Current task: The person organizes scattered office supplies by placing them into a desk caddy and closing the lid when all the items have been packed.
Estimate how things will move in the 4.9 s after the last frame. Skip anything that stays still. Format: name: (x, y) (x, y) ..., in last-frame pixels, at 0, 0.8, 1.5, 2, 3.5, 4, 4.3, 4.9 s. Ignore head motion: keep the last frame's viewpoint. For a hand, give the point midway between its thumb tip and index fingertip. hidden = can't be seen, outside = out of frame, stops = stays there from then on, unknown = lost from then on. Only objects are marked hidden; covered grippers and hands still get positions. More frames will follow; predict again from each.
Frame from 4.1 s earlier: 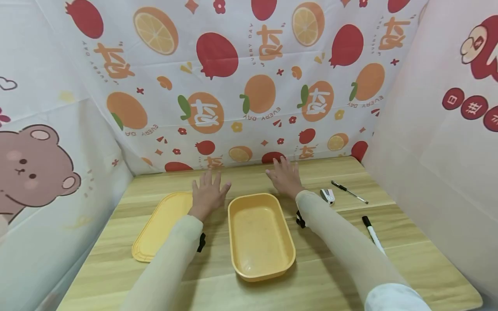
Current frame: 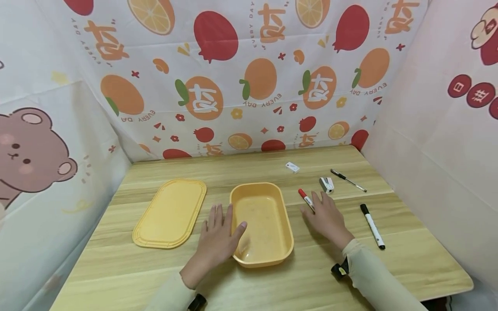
red-capped marker: (311, 206) (310, 205) (311, 206) (310, 202) (262, 213) (251, 229) (247, 232) (238, 234)
right hand: (296, 200) (298, 201) (297, 204) (297, 199) (246, 211) (236, 225) (233, 229) (229, 228)

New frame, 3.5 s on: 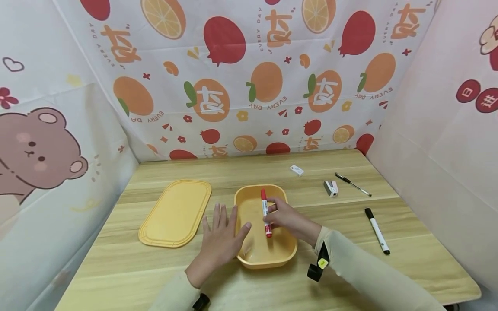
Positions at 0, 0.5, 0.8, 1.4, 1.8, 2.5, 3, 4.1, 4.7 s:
red-capped marker: (266, 213) (255, 229) (251, 232) (242, 234) stops
right hand: (251, 211) (240, 226) (237, 229) (234, 228) (236, 220) (273, 201) (306, 196) (352, 214) (361, 222)

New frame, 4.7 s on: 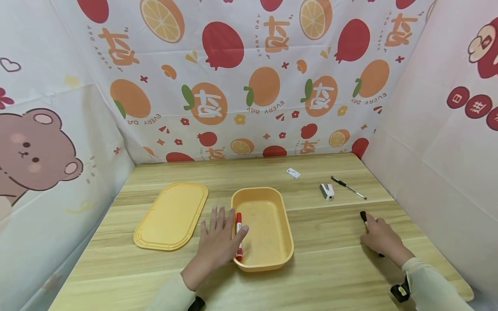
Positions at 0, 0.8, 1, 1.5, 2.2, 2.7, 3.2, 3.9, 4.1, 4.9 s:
black-capped marker: (372, 233) (372, 230) (370, 228) (349, 220) (325, 209) (308, 207) (282, 213) (265, 217) (261, 221) (257, 232)
right hand: (356, 224) (359, 223) (358, 220) (336, 212) (312, 200) (293, 198) (267, 204) (249, 210) (246, 213) (241, 228)

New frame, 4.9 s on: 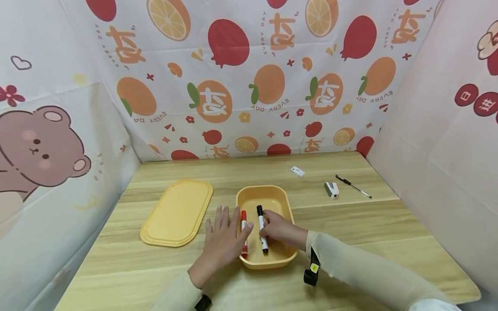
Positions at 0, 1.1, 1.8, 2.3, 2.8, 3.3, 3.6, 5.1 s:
black-capped marker: (262, 229) (249, 232) stops
right hand: (246, 225) (240, 222) (275, 193) (325, 177) (339, 177) (346, 177) (345, 179) unknown

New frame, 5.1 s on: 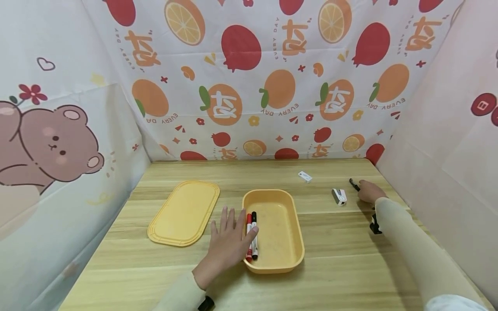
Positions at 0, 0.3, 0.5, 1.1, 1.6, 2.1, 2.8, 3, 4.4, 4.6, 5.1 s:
thin black gel pen: hidden hidden (365, 186) (354, 181) (347, 179) (337, 177) (315, 184) (305, 193) (272, 221) (271, 224) (269, 230)

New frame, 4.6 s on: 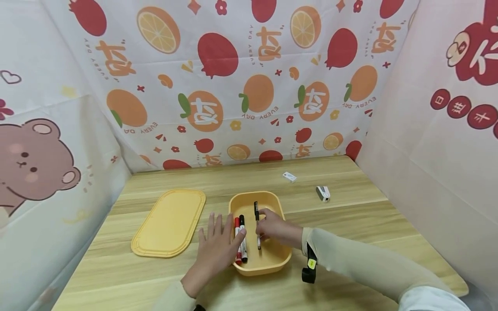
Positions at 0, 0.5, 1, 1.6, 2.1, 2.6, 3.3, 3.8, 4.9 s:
thin black gel pen: (258, 225) (256, 232) (254, 233) (250, 234) stops
right hand: (243, 224) (242, 231) (240, 233) (235, 233) (238, 218) (256, 199) (296, 181) (311, 182) (307, 191)

